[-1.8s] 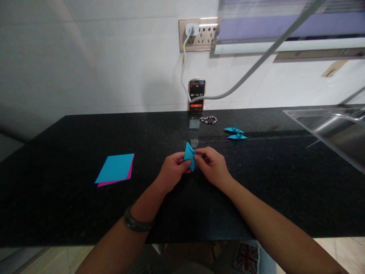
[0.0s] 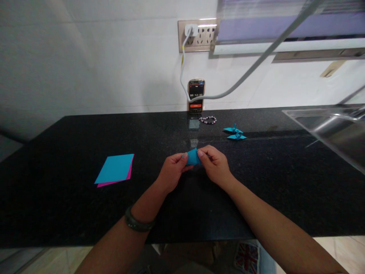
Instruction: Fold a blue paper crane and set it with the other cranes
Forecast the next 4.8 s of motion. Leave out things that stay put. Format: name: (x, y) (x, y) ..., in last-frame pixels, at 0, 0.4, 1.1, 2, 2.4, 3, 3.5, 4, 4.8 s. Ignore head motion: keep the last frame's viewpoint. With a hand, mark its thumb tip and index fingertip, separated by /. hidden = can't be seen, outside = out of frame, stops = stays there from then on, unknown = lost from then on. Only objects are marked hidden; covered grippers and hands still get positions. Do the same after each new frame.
left hand: (189, 155)/(194, 157) (189, 155)/(195, 157) (187, 154)/(193, 158) (193, 160)/(193, 160) (192, 158)/(192, 159) (191, 158)/(192, 157) (190, 162)/(195, 157) (194, 159)/(196, 158) (194, 159)/(197, 161)
right hand: (201, 154)/(197, 156) (201, 155)/(198, 152) (197, 161)/(194, 155) (192, 163)/(190, 161) (195, 163)/(187, 158) (195, 158)/(201, 153) (190, 166)/(194, 155) (194, 157)/(197, 158) (195, 159)/(195, 159)

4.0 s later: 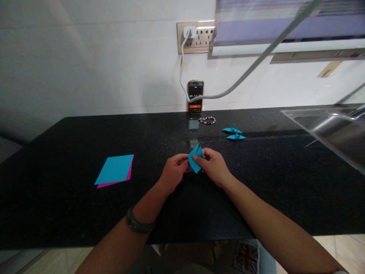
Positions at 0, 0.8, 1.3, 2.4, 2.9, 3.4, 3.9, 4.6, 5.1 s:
partly folded blue origami paper: (196, 158) (196, 163) (196, 164) (187, 155) (187, 155) (186, 156) (190, 157) stops
left hand: (193, 159)/(195, 159) (194, 160)/(196, 162) (193, 160)/(194, 164) (187, 155)/(184, 152) (188, 155)/(184, 149) (191, 157)/(185, 152) (191, 162)/(188, 151) stops
right hand: (194, 157)/(196, 159) (194, 160)/(195, 159) (196, 155)/(192, 156) (195, 163)/(193, 149) (194, 162)/(190, 154) (195, 159)/(190, 157) (194, 159)/(193, 158) (193, 158)/(192, 153) (194, 156)/(194, 155)

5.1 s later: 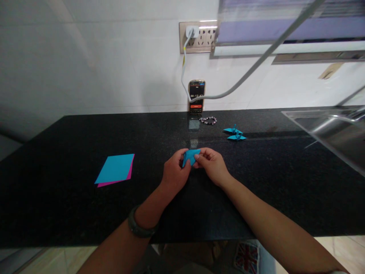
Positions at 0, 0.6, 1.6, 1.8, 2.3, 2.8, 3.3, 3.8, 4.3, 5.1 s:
partly folded blue origami paper: (191, 157) (190, 156) (191, 156) (191, 156) (190, 156) (191, 156) (191, 158) (192, 162) (189, 160) (183, 157)
left hand: (189, 160)/(188, 150) (189, 159)/(186, 150) (189, 159)/(187, 150) (189, 159)/(186, 150) (189, 160)/(187, 149) (189, 160)/(188, 149) (188, 155)/(189, 154) (192, 159)/(194, 156) (189, 157)/(190, 155) (183, 153)/(182, 153)
right hand: (195, 156)/(195, 155) (194, 158)/(194, 153) (196, 155)/(195, 156) (196, 154)/(194, 155) (195, 156)/(194, 157) (197, 154)/(196, 160) (191, 162)/(193, 169) (196, 158)/(194, 159) (196, 153)/(195, 158) (192, 164)/(193, 167)

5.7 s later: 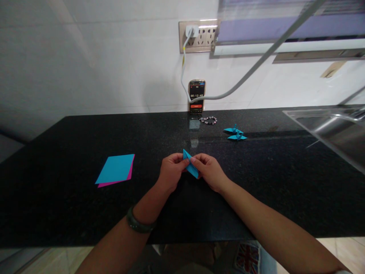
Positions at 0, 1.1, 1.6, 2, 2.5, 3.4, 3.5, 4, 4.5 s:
partly folded blue origami paper: (190, 165) (189, 159) (196, 158) (197, 158) (196, 160) (197, 159) (197, 159) (191, 157) (191, 164)
left hand: (191, 159)/(190, 159) (188, 155)/(188, 156) (194, 160)/(194, 157) (196, 161)/(196, 158) (193, 158)/(194, 155) (193, 160)/(196, 155) (194, 159)/(196, 156) (187, 154)/(189, 151) (191, 157)/(192, 156)
right hand: (192, 159)/(192, 163) (194, 163)/(194, 160) (200, 159)/(196, 158) (199, 159)/(196, 158) (198, 162)/(195, 158) (199, 161)/(195, 160) (198, 161)/(195, 160) (197, 160)/(193, 159) (196, 159)/(194, 165)

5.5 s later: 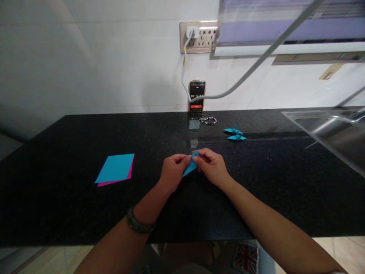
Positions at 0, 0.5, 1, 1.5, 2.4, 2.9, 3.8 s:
right hand: (194, 159)/(192, 155) (195, 157)/(194, 159) (196, 156)/(194, 160) (201, 150)/(196, 162) (198, 156)/(197, 155) stops

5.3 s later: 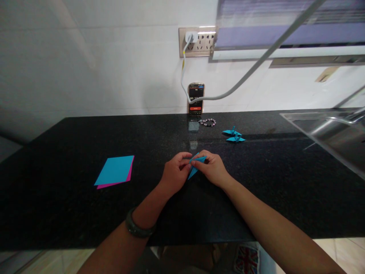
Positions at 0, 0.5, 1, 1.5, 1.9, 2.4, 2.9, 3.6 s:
partly folded blue origami paper: (195, 166) (193, 164) (194, 163) (194, 163) (192, 159) (191, 156) (191, 159) (191, 160)
left hand: (192, 166)/(192, 157) (192, 163)/(191, 159) (195, 166)/(190, 155) (194, 166)/(189, 154) (192, 162)/(187, 152) (189, 159)/(185, 155) (190, 160)/(188, 152) (192, 160)/(190, 161)
right hand: (193, 162)/(192, 161) (193, 161)/(193, 161) (192, 163)/(192, 164) (204, 148)/(193, 160) (194, 163)/(193, 161) (195, 160)/(197, 159) stops

